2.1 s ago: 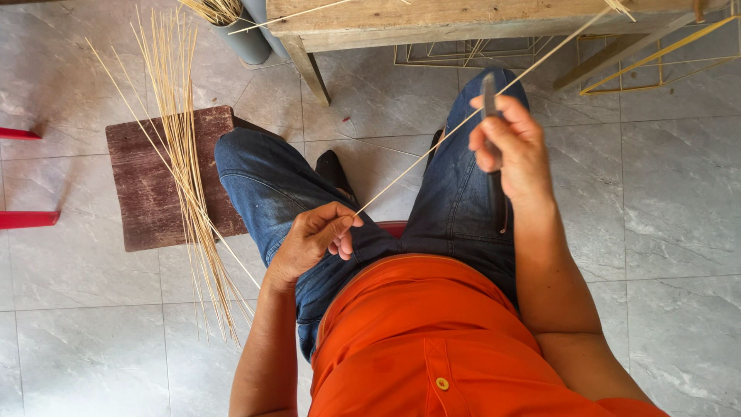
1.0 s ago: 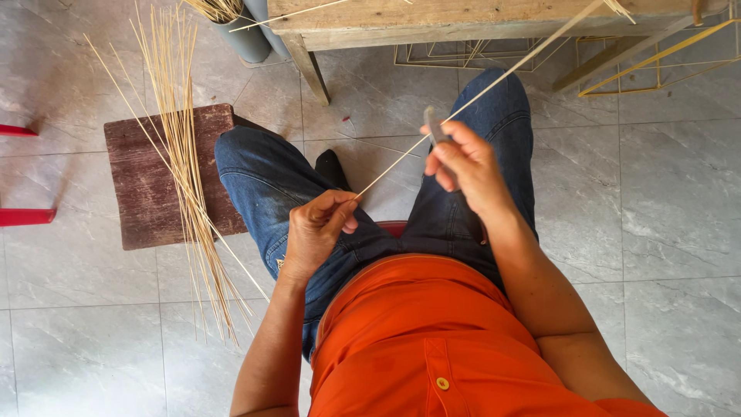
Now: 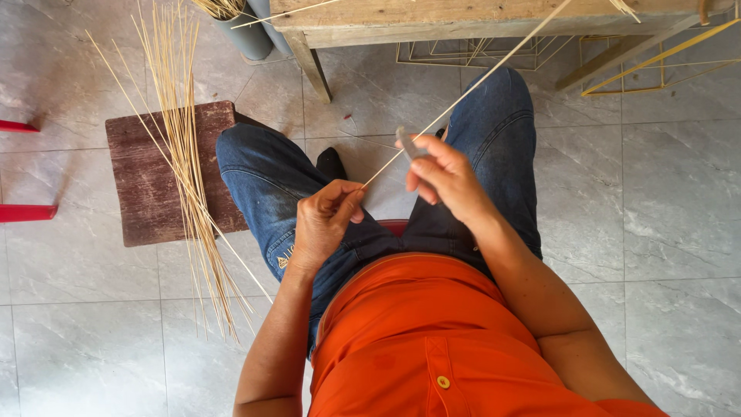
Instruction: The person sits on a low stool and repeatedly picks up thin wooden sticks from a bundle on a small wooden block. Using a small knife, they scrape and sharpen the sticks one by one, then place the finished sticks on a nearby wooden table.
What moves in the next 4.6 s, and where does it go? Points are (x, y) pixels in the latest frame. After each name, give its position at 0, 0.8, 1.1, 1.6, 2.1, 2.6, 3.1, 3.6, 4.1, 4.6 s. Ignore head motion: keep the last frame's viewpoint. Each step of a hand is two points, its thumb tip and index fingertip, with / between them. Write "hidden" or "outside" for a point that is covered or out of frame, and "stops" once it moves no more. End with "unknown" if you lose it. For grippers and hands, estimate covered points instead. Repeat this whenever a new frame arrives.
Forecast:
small knife with black handle: (421, 166) (459, 159) (434, 169) (500, 149) (489, 153) (468, 168) (422, 182) stops
thin wooden stick: (461, 100) (457, 110) (449, 103) (432, 132) (100, 155) (137, 130) hidden hidden hidden hidden
left hand: (359, 191)/(363, 189) (344, 214)/(343, 196) (353, 188)/(363, 181) (292, 232)/(301, 224) (158, 239)/(165, 235) (199, 218)/(185, 215) (392, 160)/(396, 155) (391, 169)/(395, 161) stops
right hand: (414, 162)/(400, 144) (451, 135)/(438, 118) (423, 149)/(407, 134) (496, 110)/(492, 90) (485, 110)/(481, 89) (455, 126)/(443, 117) (406, 155)/(388, 156) (401, 150)/(393, 160) (396, 151)/(391, 165) (394, 153)/(389, 166)

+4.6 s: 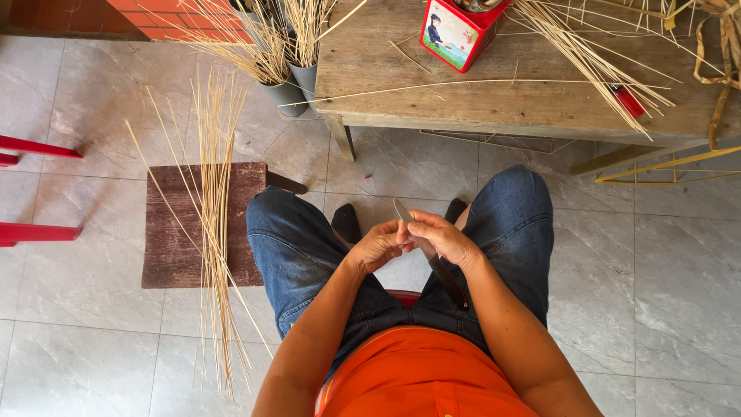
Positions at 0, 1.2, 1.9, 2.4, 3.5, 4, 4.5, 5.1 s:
small knife with black handle: (430, 253) (424, 239) (417, 239) (418, 243) (420, 241) (415, 241) (416, 242) (401, 254)
thin wooden stick: (472, 81) (472, 81) (472, 81) (472, 81) (472, 81) (463, 83) (447, 95) (410, 184)
left hand: (404, 231)/(411, 230) (159, 170)/(174, 188) unknown
right hand: (409, 223)/(402, 234) (408, 210)/(400, 217) (401, 213)/(393, 219) (401, 216)/(392, 221) (403, 211)/(394, 215) (399, 212)/(386, 211) (401, 211)/(387, 210) (383, 235)/(367, 213)

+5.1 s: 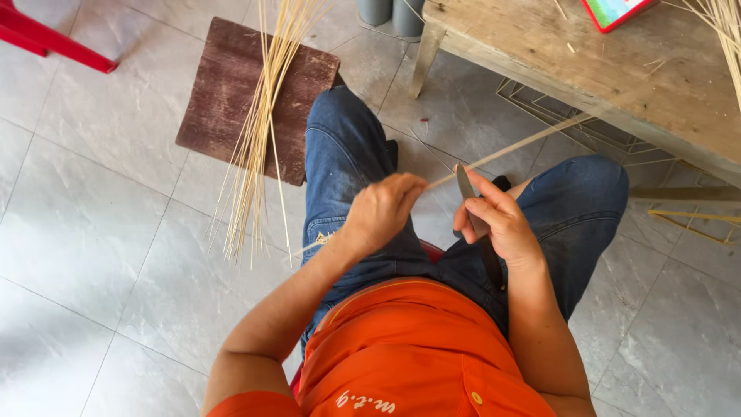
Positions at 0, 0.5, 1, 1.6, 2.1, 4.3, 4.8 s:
small knife with black handle: (480, 227) (461, 221) (610, 213) (522, 241) (484, 229) (663, 283) (482, 221)
thin wooden stick: (486, 159) (524, 142) (482, 196) (497, 164) (493, 147) (483, 179) (565, 168)
left hand: (420, 187)/(422, 183) (422, 214)/(429, 209) (362, 228)/(371, 223) (397, 208)/(409, 203) (426, 196)/(431, 191) (399, 213)/(406, 205) (433, 218)/(440, 234)
right hand: (472, 201)/(459, 172) (457, 203)/(443, 190) (626, 178)/(620, 165) (506, 217)/(503, 178) (477, 220)/(469, 185) (719, 224)/(734, 200) (474, 215)/(463, 196)

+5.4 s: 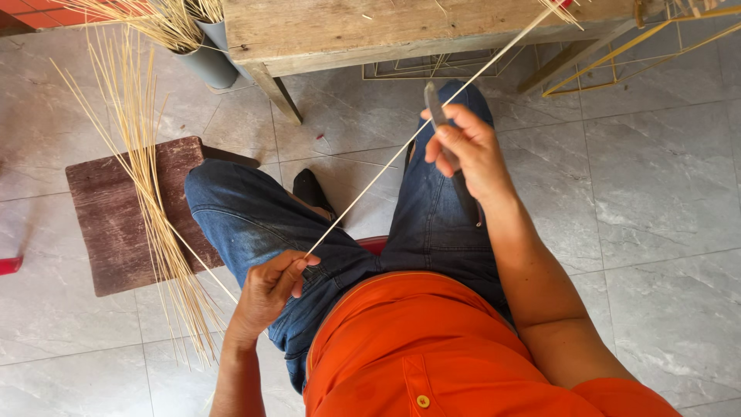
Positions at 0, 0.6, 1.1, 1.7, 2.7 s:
small knife with black handle: (452, 153) (496, 141) (384, 189) (382, 198) (364, 194)
thin wooden stick: (399, 153) (340, 145) (410, 135) (432, 138) (384, 125)
left hand: (306, 262)/(316, 262) (279, 243)/(290, 239) (327, 223)/(339, 220) (341, 215)/(350, 209) (336, 205)/(343, 197)
right hand: (440, 127)/(425, 117) (493, 113)/(486, 84) (377, 190)/(360, 177) (378, 199)/(362, 173) (360, 196)/(344, 178)

